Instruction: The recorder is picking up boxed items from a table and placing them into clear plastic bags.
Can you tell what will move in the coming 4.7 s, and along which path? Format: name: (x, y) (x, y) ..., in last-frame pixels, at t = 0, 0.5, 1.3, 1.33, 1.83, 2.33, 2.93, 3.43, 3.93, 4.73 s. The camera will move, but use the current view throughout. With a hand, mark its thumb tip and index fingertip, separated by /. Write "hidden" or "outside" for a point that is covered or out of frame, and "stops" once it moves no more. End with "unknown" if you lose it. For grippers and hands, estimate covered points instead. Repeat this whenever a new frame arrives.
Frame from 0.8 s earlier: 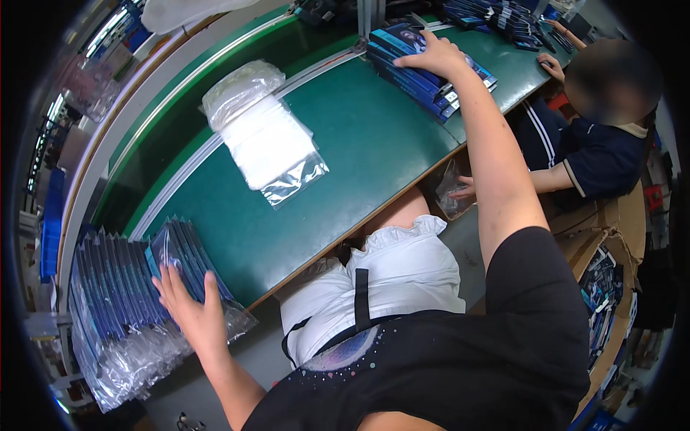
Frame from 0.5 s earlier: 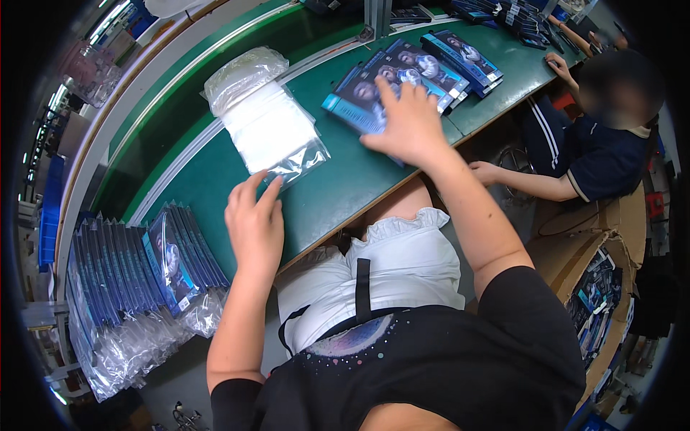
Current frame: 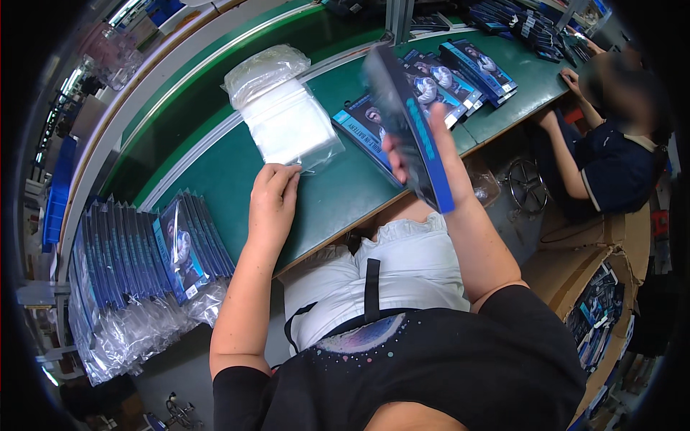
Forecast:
blue battery box: (408, 127) (333, 206) (318, 216) (316, 215) (288, 141) (195, 195) (170, 253) stops
blue battery box: (369, 129) (369, 129) (369, 129) (369, 129) (369, 129) (369, 129) (376, 152) (379, 149) (379, 165) (335, 195)
clear plastic bag: (295, 131) (291, 132) (296, 154) (289, 146) (296, 163) (203, 213) (175, 266) stops
left hand: (297, 179)/(297, 171) (279, 179)/(284, 168) (273, 207)/(275, 191) (268, 206)/(276, 190) (295, 227)/(320, 203) (205, 260)/(181, 231) (286, 178)/(287, 160) (285, 163)/(291, 147) (285, 164)/(285, 155) (278, 156)/(282, 143)
right hand: (422, 118)/(391, 117) (339, 183)/(322, 167) (333, 195)/(349, 196) (326, 206)/(345, 204) (342, 193)/(317, 149) (293, 229)/(286, 157) (373, 179)/(378, 136) (382, 160)/(383, 120) (382, 137)/(364, 144) (334, 166)/(310, 156)

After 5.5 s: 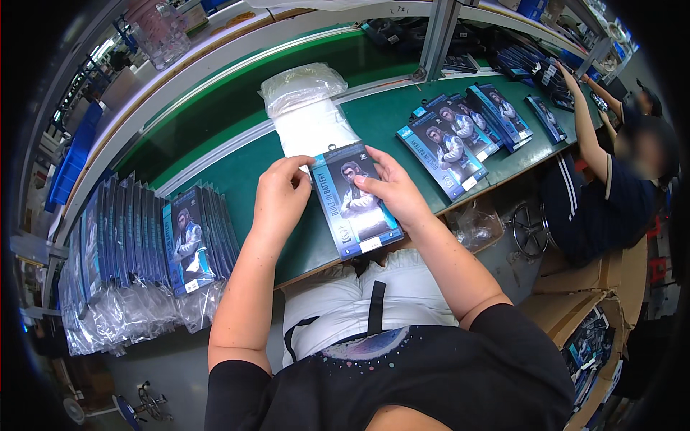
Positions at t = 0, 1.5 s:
blue battery box: (356, 199) (344, 233)
clear plastic bag: (316, 136) (318, 160)
left hand: (303, 180)/(310, 163) (317, 181)/(327, 176)
right hand: (355, 178)/(363, 151) (365, 237)/(362, 211)

